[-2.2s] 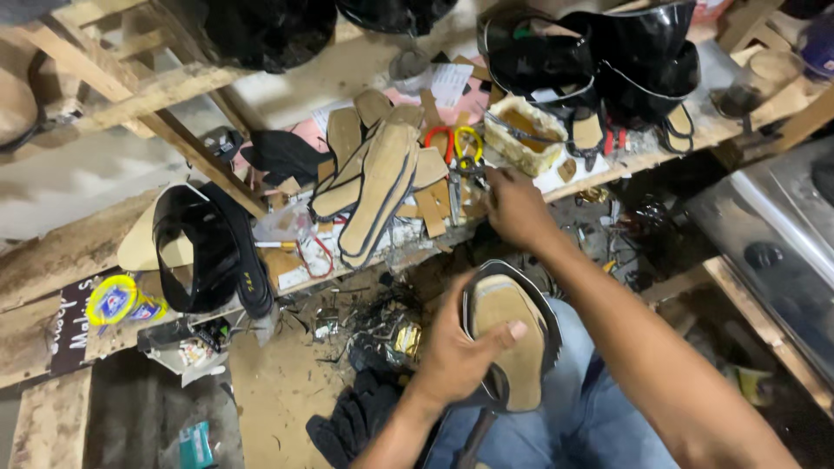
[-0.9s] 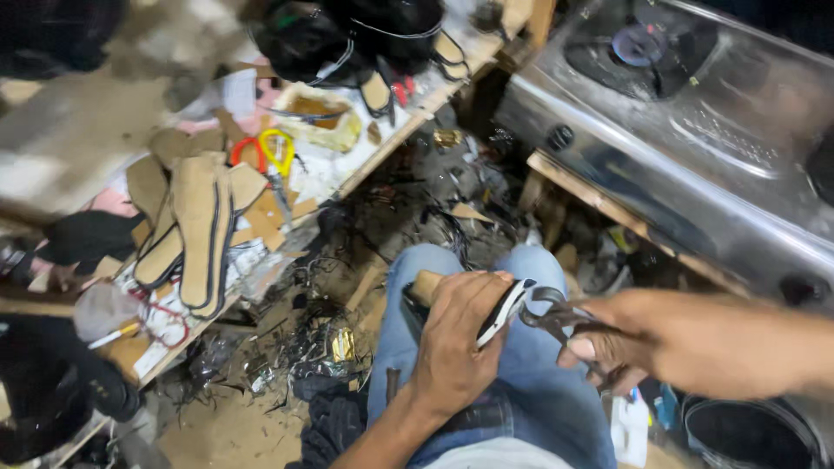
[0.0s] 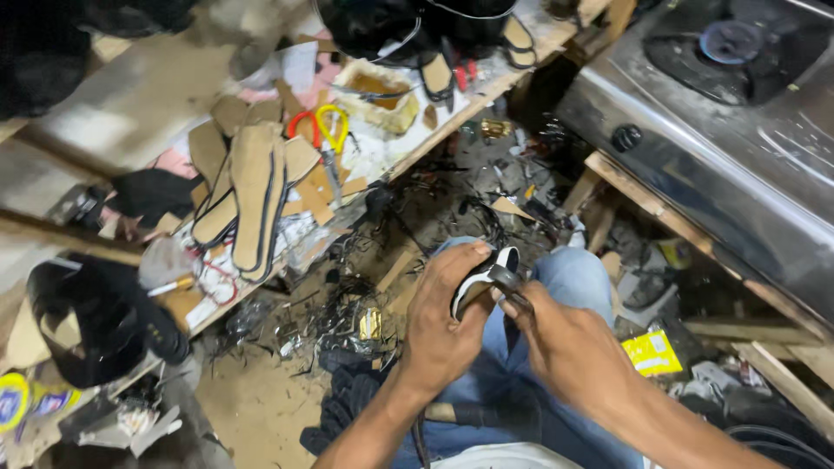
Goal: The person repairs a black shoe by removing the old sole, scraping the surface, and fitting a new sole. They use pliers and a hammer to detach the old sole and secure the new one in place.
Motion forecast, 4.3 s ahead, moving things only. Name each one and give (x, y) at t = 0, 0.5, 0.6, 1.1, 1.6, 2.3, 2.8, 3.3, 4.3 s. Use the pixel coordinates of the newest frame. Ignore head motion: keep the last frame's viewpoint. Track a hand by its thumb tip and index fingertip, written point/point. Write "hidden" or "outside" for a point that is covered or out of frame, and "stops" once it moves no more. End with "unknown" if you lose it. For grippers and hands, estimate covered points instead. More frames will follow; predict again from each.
black shoe on a wooden last: (483, 287) (467, 279) (446, 274) (499, 300) (469, 293) (445, 310) (432, 306) (505, 291) (486, 278)
dark metal pliers: (513, 289) (499, 281) (505, 283) (536, 294) (499, 292) (461, 306) hidden hidden hidden
left hand: (488, 293)/(480, 251) (464, 282)/(453, 236) (456, 269)/(426, 226) (503, 302)/(501, 264) (483, 301)/(463, 251) (429, 291)/(448, 268) (402, 276)/(393, 253) (502, 295)/(495, 261) (482, 290)/(481, 256)
right hand: (516, 318)/(522, 302) (548, 326)/(526, 280) (582, 335)/(557, 285) (559, 340)/(573, 336) (531, 336)/(530, 314) (492, 349)/(489, 321) (545, 387)/(539, 347) (539, 312)/(544, 293) (493, 266)/(493, 248)

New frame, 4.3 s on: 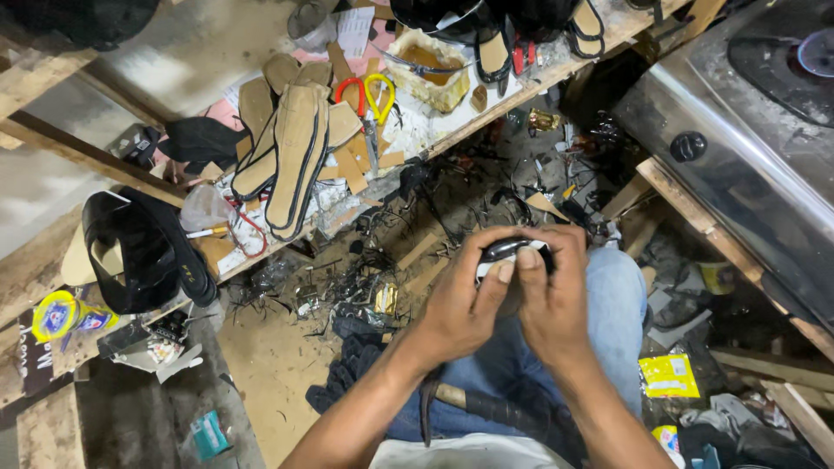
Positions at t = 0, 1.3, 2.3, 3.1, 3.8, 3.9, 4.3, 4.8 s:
black shoe on a wooden last: (512, 258) (499, 264) (491, 288) (484, 292) (487, 288) (486, 296) (531, 320) (509, 363)
hammer with black-wrapped handle: (476, 403) (603, 348) (471, 420) stops
left hand: (507, 267)/(510, 235) (503, 250)/(498, 208) (414, 239)/(436, 221) (406, 247)/(442, 228) (416, 244)/(427, 215) (415, 245)/(444, 216) (424, 235)/(443, 213) (475, 312)/(496, 301)
right hand: (521, 247)/(524, 230) (564, 328)/(574, 280) (556, 365)/(580, 296) (554, 364)/(563, 309) (609, 346)/(571, 305) (636, 359)/(555, 322) (614, 373)/(605, 339) (563, 332)/(539, 320)

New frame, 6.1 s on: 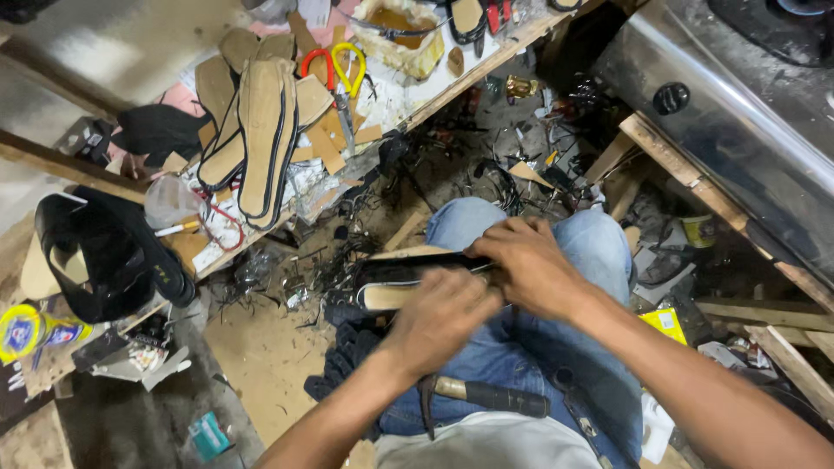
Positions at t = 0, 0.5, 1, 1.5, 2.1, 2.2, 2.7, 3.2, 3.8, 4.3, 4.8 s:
black shoe on a wooden last: (417, 276) (442, 266) (468, 250) (465, 239) (474, 248) (469, 262) (425, 243) (478, 249) (479, 232) (479, 228) (479, 235)
dark metal pliers: (579, 414) (569, 387) (517, 296) (471, 246) (476, 238) (525, 268) (474, 274) (480, 292) (466, 262) (462, 264) (468, 272)
left hand: (479, 310)/(492, 293) (439, 261)/(416, 231) (461, 266)/(434, 228) (460, 260)/(434, 224) (460, 247)/(449, 232) (472, 254)/(454, 219) (416, 285)/(412, 251) (441, 287)/(431, 258) (446, 265)/(439, 237) (444, 246)/(448, 222) (441, 249)/(445, 225)
right hand: (488, 285)/(475, 256) (562, 392)/(583, 371) (511, 312)/(521, 302) (494, 258)/(492, 245) (498, 271)/(503, 259) (493, 271)/(491, 252) (469, 292)/(485, 303) (481, 305)/(497, 310) (482, 283)/(490, 272) (491, 289)/(485, 271) (485, 283)/(487, 268)

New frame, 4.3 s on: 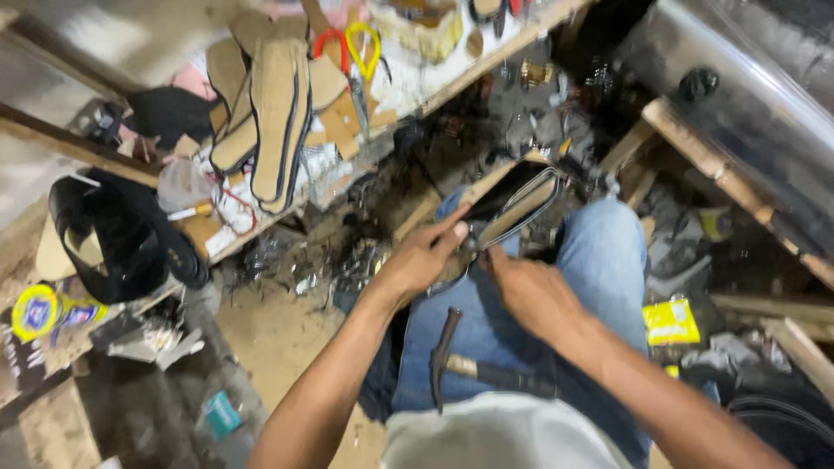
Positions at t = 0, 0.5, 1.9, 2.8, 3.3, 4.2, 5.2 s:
black shoe on a wooden last: (495, 215) (495, 222) (522, 291) (506, 260) (525, 272) (523, 300) (489, 264)
dark metal pliers: (478, 251) (483, 258) (533, 380) stops
left hand: (459, 233)/(462, 208) (456, 236)/(460, 211) (453, 324)/(469, 280) (495, 302)/(487, 232) (518, 293)/(491, 244) (521, 304)/(501, 257) (431, 235)/(456, 220)
right hand: (506, 277)/(500, 259) (500, 271)/(502, 256) (566, 343)/(568, 250) (534, 283)/(552, 228) (564, 223)/(568, 192) (540, 246)/(549, 207) (524, 341)/(529, 285)

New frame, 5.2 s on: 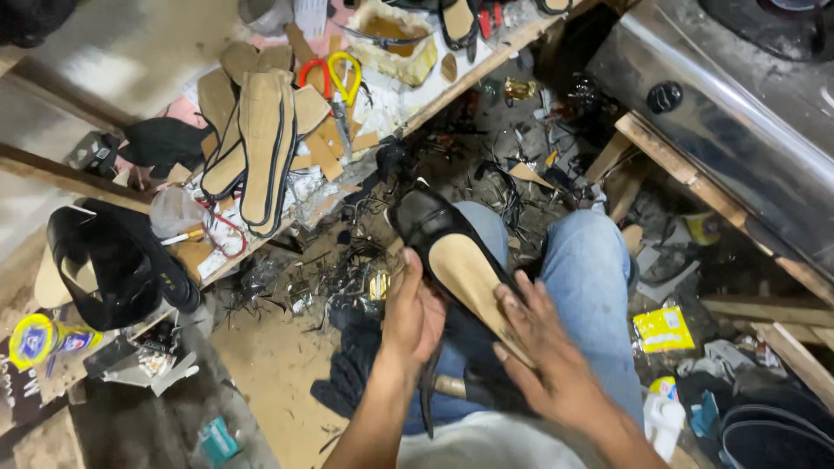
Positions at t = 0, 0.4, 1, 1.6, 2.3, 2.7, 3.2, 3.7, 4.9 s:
black shoe on a wooden last: (467, 276) (496, 289) (634, 188) outside (670, 141) (542, 253) (584, 283) (593, 305) (572, 297)
dark metal pliers: (516, 388) (516, 388) (516, 388) (516, 388) (516, 388) (511, 388) (504, 400) (650, 226) (594, 260)
left hand: (410, 250)/(434, 234) (439, 272)/(464, 243) (475, 271)/(488, 254) (456, 256)/(479, 242) (527, 239)/(519, 207) (550, 204)/(525, 173) (578, 229)/(586, 201) (596, 258)/(605, 228) (583, 236)/(586, 222)
right hand: (503, 350)/(504, 295) (541, 333)/(544, 287) (695, 233)/(651, 215) outside (739, 107)/(750, 85) (524, 372)/(520, 350) (507, 420)/(513, 396) (627, 258)/(644, 237) (625, 277)/(609, 246)

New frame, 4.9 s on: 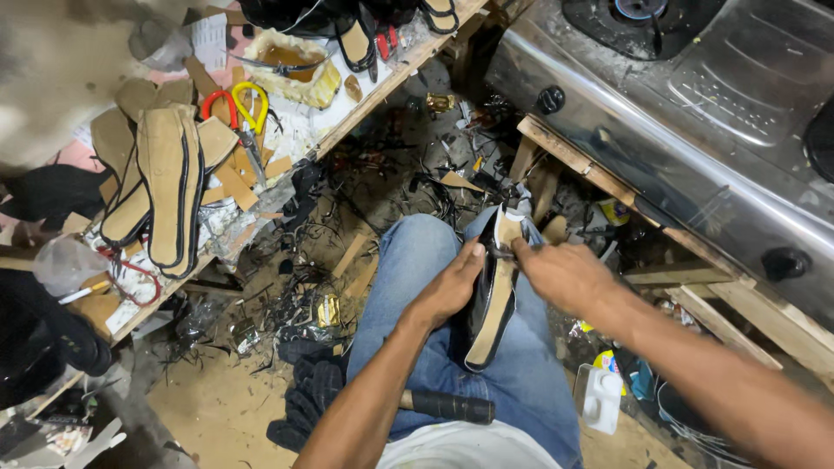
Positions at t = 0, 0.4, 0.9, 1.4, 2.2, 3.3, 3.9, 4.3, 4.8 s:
black shoe on a wooden last: (493, 293) (497, 293) (489, 288) (502, 296) (497, 293) (502, 285) (508, 281) (501, 286) (511, 283)
dark metal pliers: (506, 255) (513, 251) (507, 252) (518, 236) (516, 238) (535, 201) (547, 251) (537, 253) (539, 246)
left hand: (491, 235)/(497, 221) (502, 229)/(494, 222) (494, 223)/(511, 227) (515, 231)/(497, 220) (507, 226)/(490, 213) (512, 239)/(512, 213) (513, 243)/(512, 217) (516, 238)/(519, 216) (521, 243)/(520, 218)
right hand: (538, 267)/(522, 241) (542, 260)/(533, 240) (524, 270)/(523, 259) (539, 259)/(546, 258) (513, 253)/(524, 251) (528, 230)/(531, 217) (546, 265)/(558, 257) (562, 277)/(553, 258) (568, 273)/(567, 260)

